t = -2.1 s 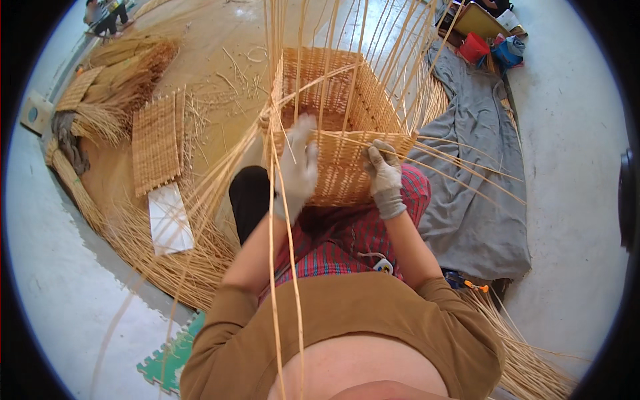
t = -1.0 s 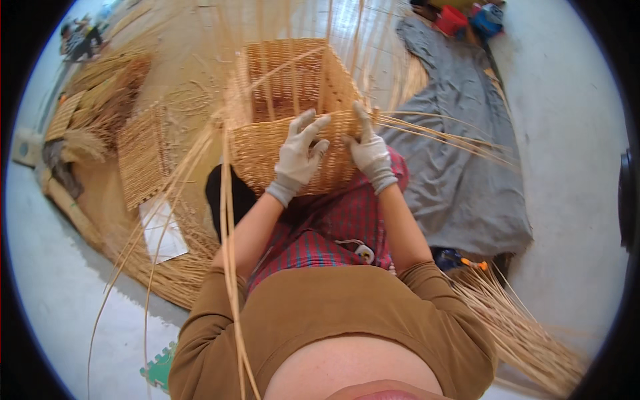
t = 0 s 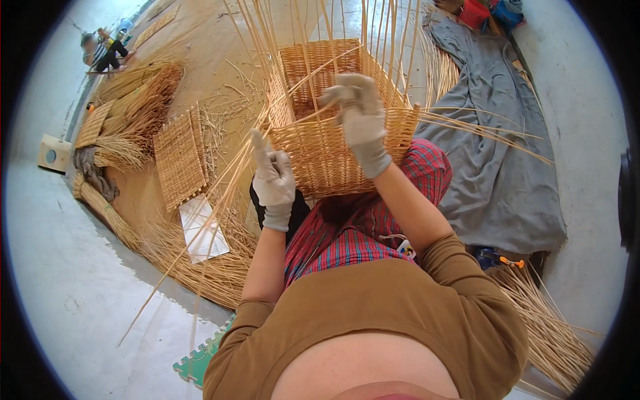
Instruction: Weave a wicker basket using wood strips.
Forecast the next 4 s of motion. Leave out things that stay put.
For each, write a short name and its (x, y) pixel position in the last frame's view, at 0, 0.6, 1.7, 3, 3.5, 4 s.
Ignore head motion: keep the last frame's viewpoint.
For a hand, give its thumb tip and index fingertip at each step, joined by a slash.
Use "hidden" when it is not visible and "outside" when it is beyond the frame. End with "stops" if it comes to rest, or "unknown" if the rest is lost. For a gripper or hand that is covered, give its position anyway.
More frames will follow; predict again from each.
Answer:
left hand: (285, 158)/(257, 132) (299, 145)/(316, 118) (383, 128)/(403, 103) (435, 87)/(439, 75) (270, 147)/(263, 143) (300, 138)/(266, 110)
right hand: (341, 97)/(340, 82) (380, 118)/(382, 100) (448, 83)/(452, 67) (405, 104)/(414, 102) (371, 121)/(373, 110) (357, 129)/(352, 129)

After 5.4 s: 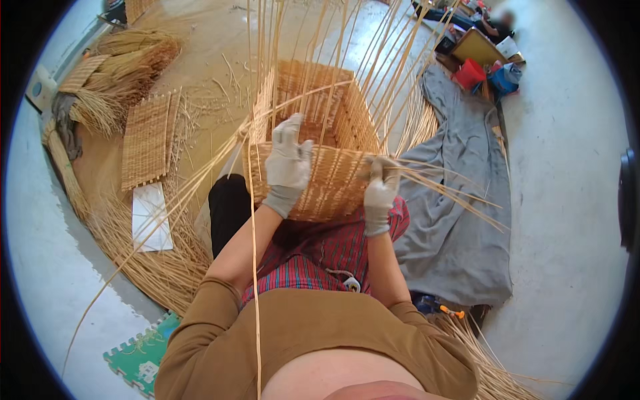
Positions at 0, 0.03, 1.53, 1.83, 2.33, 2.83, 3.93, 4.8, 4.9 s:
rectangular wicker basket: (318, 142) (319, 145) (314, 143) (321, 143) (312, 142) (311, 139) (313, 141) (316, 138) (299, 135)
left hand: (311, 144)/(303, 133) (311, 143)/(302, 124) (243, 162)/(241, 137) (251, 162)/(241, 141) (279, 145)/(273, 121) (312, 172)/(329, 145) (241, 154)/(233, 148) (258, 140)/(261, 124) (266, 147)/(263, 126)
right hand: (366, 148)/(377, 129) (370, 150)/(380, 131) (254, 106)/(249, 108) (311, 122)/(293, 119) (325, 142)/(325, 132) (349, 127)/(358, 102) (279, 191)/(271, 183) (286, 110)/(292, 81) (315, 141)/(321, 121)

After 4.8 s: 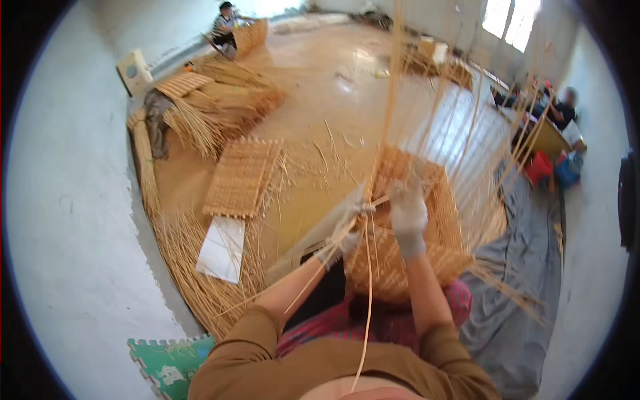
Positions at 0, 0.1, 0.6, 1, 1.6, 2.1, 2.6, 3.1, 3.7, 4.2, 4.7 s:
rectangular wicker basket: (412, 228) (398, 223) (400, 223) (407, 224) (406, 225) (411, 230) (407, 229) stops
left hand: (360, 218)/(364, 203) (364, 225)/(366, 206) (399, 232)/(399, 220) (398, 235)/(398, 228) (396, 234)/(393, 216) (411, 240)/(409, 217) (419, 256)/(434, 239) (347, 226)/(345, 223) (373, 252)/(381, 221) (356, 225)/(366, 213) (356, 245)/(383, 226)
right hand: (393, 199)/(405, 176) (411, 231)/(421, 216) (428, 248)/(427, 242) (429, 250)/(428, 244) (423, 245)/(426, 235) (448, 259)/(457, 247) (482, 270)/(487, 259) (355, 275)/(349, 264) (404, 216)/(404, 208) (402, 237)/(400, 233) (421, 232)/(422, 226)

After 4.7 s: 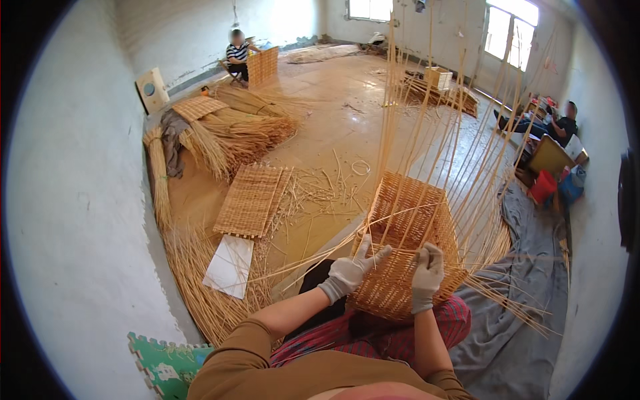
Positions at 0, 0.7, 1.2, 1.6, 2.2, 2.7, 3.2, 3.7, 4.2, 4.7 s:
left hand: (362, 261)/(387, 243) (410, 271)/(424, 252) (404, 273)/(420, 248) (436, 278)/(454, 260) (367, 339)/(369, 332) (368, 337)/(369, 333) (368, 339)/(369, 334) (368, 315)/(363, 312) (366, 307)/(366, 302) (363, 295)/(366, 296)
right hand: (422, 249)/(423, 243) (446, 237)/(458, 214) (448, 229)/(454, 200) (483, 264)/(498, 249) (445, 292)/(445, 287) (444, 293)/(447, 284) (439, 295)/(438, 290) stops

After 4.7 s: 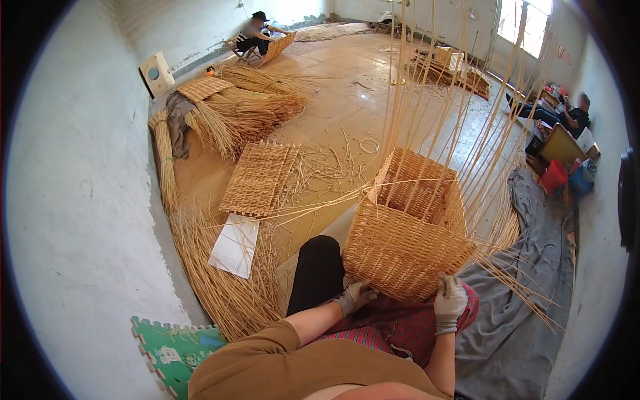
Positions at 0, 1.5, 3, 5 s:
rectangular wicker basket: (410, 224) (402, 231) (408, 233) (405, 239)
left hand: (368, 278)/(371, 279) (364, 301)/(365, 295) (375, 315)/(375, 313) (366, 229)/(354, 204)
right hand: (444, 281)/(443, 277) (442, 284)/(441, 280) (441, 286)/(442, 283) (386, 250)/(384, 241)

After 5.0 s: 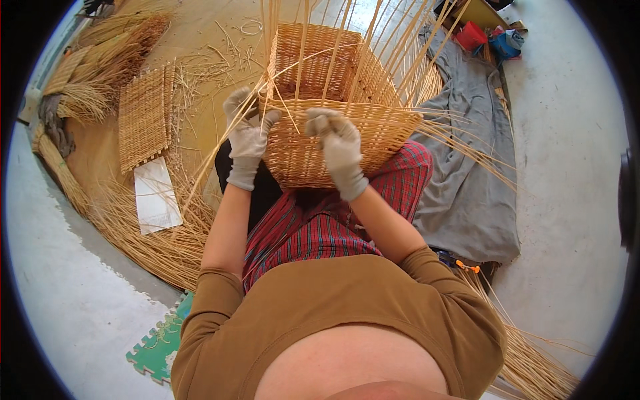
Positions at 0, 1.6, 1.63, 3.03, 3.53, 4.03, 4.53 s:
rectangular wicker basket: (332, 106) (344, 96) (347, 94) (350, 99) (348, 96) (332, 98) (338, 97)
left hand: (280, 108)/(256, 86) (316, 141)/(319, 122) (298, 138)/(298, 120) (274, 110)/(262, 103) (270, 118)/(267, 107) (302, 106)/(298, 109) (325, 111)/(328, 87)
right hand: (314, 124)/(307, 115) (370, 105)/(371, 87) (361, 109)/(361, 90) (324, 59)/(320, 36) (324, 93)/(303, 105) (345, 106)/(340, 100) (379, 112)/(384, 105)

